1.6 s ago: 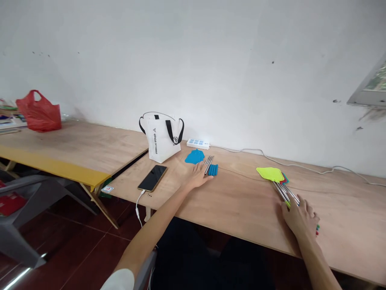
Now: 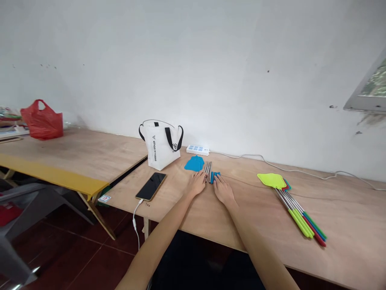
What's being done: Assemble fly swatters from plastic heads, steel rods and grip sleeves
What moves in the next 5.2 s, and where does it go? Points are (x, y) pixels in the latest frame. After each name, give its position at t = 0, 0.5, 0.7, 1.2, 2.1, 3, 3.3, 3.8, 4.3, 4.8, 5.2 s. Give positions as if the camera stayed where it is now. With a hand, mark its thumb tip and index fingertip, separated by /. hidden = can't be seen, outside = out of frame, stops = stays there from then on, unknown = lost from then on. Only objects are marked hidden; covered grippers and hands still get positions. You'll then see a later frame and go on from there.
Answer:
steel rod: hidden hidden hidden (211, 171) (220, 216) (215, 205) (213, 206) (216, 210) stops
steel rod: hidden hidden hidden (209, 171) (219, 216) (215, 208) (213, 209) (216, 212) stops
blue grip sleeve: (216, 176) (219, 179) (219, 187) (222, 207) (225, 203) (241, 208) (244, 209) (253, 215) stops
blue grip sleeve: (219, 176) (221, 178) (221, 186) (224, 206) (227, 202) (243, 207) (246, 206) (252, 211) stops
left hand: (205, 178)/(208, 178) (208, 179)/(207, 178) (211, 180)/(209, 178) (211, 177)/(211, 174) (217, 215)/(214, 218) (216, 205)/(216, 204) (218, 207)/(217, 205) (196, 171)/(190, 162) (201, 167)/(193, 163) (201, 167)/(190, 162) (194, 174)/(190, 163)
right hand: (215, 182)/(214, 177) (217, 186)/(217, 179) (221, 198)/(217, 188) (224, 222)/(218, 207) (230, 209)/(221, 198) (250, 216)/(238, 203) (250, 213)/(245, 204) (232, 218)/(225, 205) (229, 217)/(222, 208) (229, 217)/(222, 210) (231, 215)/(225, 210)

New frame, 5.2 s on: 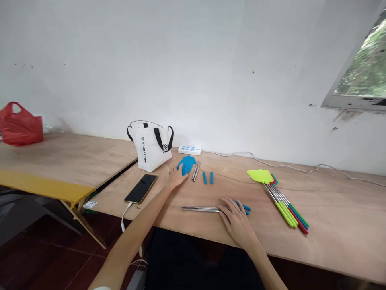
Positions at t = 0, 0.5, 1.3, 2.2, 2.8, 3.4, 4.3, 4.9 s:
blue plastic swatter head: (185, 166) (172, 192) (169, 190) stops
blue grip sleeve: (242, 210) (242, 210) (242, 210) (234, 206) (233, 206) (232, 207) (230, 206) (222, 209)
left hand: (186, 174)/(181, 163) (171, 203)/(172, 189) (176, 197)/(180, 187) (212, 207)/(212, 205) (213, 207)/(211, 207) (213, 208)/(213, 206) (213, 204)/(216, 203) (216, 209)/(220, 205)
right hand: (222, 212)/(216, 207) (226, 210)/(221, 205) (226, 211)/(221, 204) (238, 207)/(235, 201) (241, 210)/(240, 208) (240, 210)/(237, 209) (239, 209)/(236, 206) (228, 211)/(225, 209)

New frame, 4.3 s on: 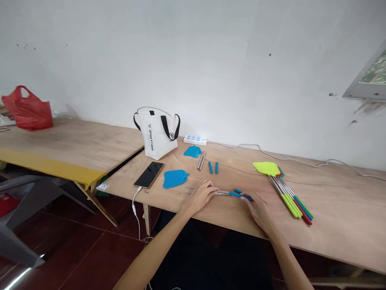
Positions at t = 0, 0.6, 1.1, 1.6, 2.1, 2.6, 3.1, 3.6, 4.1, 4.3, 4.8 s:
blue grip sleeve: (236, 195) (229, 197) (229, 193) stops
blue grip sleeve: (243, 193) (243, 193) (243, 193) (243, 193) (240, 195) (239, 196) (231, 200) (230, 197) stops
left hand: (218, 193)/(221, 192) (221, 197)/(225, 194) (216, 195)/(219, 197) (218, 198)/(219, 197) (218, 195)/(219, 195) (219, 196)/(220, 197) (222, 201)/(222, 199) (218, 197)/(221, 196) stops
right hand: (244, 198)/(241, 195) (233, 200)/(230, 198) (240, 200)/(227, 192) (246, 196)/(244, 192) (242, 196)/(239, 196) (241, 196)/(238, 196) (232, 202)/(230, 202) (235, 201)/(230, 196) (235, 201)/(232, 197) (234, 201)/(228, 195) (235, 201)/(227, 193)

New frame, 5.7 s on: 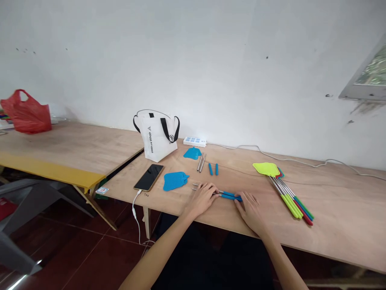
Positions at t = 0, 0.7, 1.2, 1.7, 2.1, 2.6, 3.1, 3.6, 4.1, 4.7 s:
blue plastic swatter head: (176, 180) (176, 180) (176, 179) (178, 173) (189, 169) (196, 173) (205, 178) (206, 179) (208, 180) (206, 188)
steel rod: (211, 193) (211, 192) (209, 195) (209, 197) (209, 204) (237, 191) (241, 194) (245, 196) (247, 200) (243, 196)
blue grip sleeve: (230, 197) (231, 196) (230, 200) (231, 205) (237, 211) (268, 211) (277, 219) (284, 222) (294, 221) (287, 205)
left hand: (219, 195)/(218, 195) (214, 190)/(215, 189) (174, 188)/(170, 172) (178, 173)/(176, 170) (188, 164)/(187, 166) (194, 164)/(194, 165) (203, 168)/(202, 169) (203, 169)/(203, 169) (209, 174)/(206, 173) (210, 173)/(205, 182)
right hand: (236, 200)/(234, 199) (238, 200)/(235, 197) (232, 202)/(229, 196) (228, 206)/(221, 198) (205, 205)/(202, 204) (235, 192)/(229, 183) (237, 195)/(230, 187) (239, 196)/(233, 189) (240, 198)/(233, 193) (238, 198)/(232, 194)

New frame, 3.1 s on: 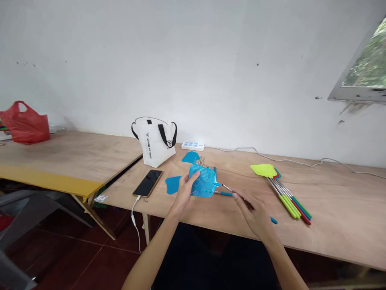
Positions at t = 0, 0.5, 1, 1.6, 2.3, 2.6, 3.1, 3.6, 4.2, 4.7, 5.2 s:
blue plastic swatter head: (203, 181) (204, 182) (206, 183) (204, 191) (202, 195) (197, 194) (181, 199) stops
blue plastic swatter head: (174, 184) (174, 184) (174, 184) (174, 184) (174, 184) (174, 184) (174, 184) (178, 183) (180, 181) (177, 172) (183, 174)
steel rod: (215, 193) (215, 193) (215, 193) (215, 193) (215, 193) (215, 193) (215, 193) (215, 193) (211, 188) (228, 177) (223, 181)
steel rod: (239, 196) (242, 198) (244, 202) (240, 197) (236, 206) (230, 212) (212, 202) (209, 204) stops
blue grip sleeve: (228, 194) (228, 194) (228, 194) (228, 194) (228, 194) (228, 194) (228, 194) (227, 194) (235, 194) (259, 185) (256, 186)
blue grip sleeve: (271, 218) (277, 221) (287, 220) (280, 204) (274, 214) (265, 227) (237, 204) (233, 207) stops
left hand: (201, 172)/(201, 173) (201, 172)/(201, 172) (207, 178)/(204, 176) (207, 176)/(204, 185) (214, 186)/(212, 192) (207, 183)/(206, 188) (190, 184)/(187, 185) (181, 184)/(182, 181) (182, 181)/(174, 166) (179, 164)/(178, 164) (184, 165)/(184, 165)
right hand: (235, 197)/(228, 190) (237, 198)/(231, 191) (238, 200)/(232, 195) (236, 200)/(231, 196) (230, 202)/(222, 201) (221, 207)/(217, 202) (231, 204)/(231, 204) (226, 200)/(222, 194) (239, 193)/(237, 195) (262, 186)/(261, 184) (261, 188)/(259, 186)

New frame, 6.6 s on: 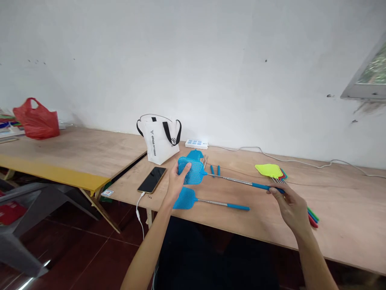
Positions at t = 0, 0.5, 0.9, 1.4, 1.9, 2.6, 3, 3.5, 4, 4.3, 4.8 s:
blue plastic swatter head: (191, 171) (193, 174) (209, 182) (212, 188) (211, 189) (184, 179) (187, 190) (188, 188) (183, 188) (187, 187) (190, 183)
steel rod: (232, 179) (231, 189) (247, 198) (254, 201) (251, 203) (219, 186) (217, 195) (215, 193) (216, 195) (219, 195) (221, 191)
steel rod: (213, 202) (213, 202) (213, 202) (213, 202) (213, 202) (213, 202) (213, 202) (213, 202) (216, 204) (218, 201) (220, 197)
blue grip sleeve: (266, 188) (263, 200) (291, 217) (293, 216) (289, 217) (251, 191) (240, 198) stops
left hand: (191, 164)/(189, 165) (193, 166)/(191, 165) (207, 172)/(205, 173) (211, 179)/(206, 182) (213, 182)/(207, 186) (190, 171)/(184, 167) (188, 185)/(183, 177) (200, 186)/(200, 177) (206, 203)/(207, 195) (208, 200)/(208, 195) (211, 195)/(210, 192)
right hand: (271, 189)/(269, 188) (255, 198)/(254, 200) (246, 200)/(242, 200) (242, 203)/(236, 200) (239, 203)/(232, 200) (257, 197)/(253, 188) (247, 194)/(244, 190) (243, 199)/(241, 195) (238, 206)/(238, 203) (238, 203)/(236, 202) (240, 201)/(237, 200)

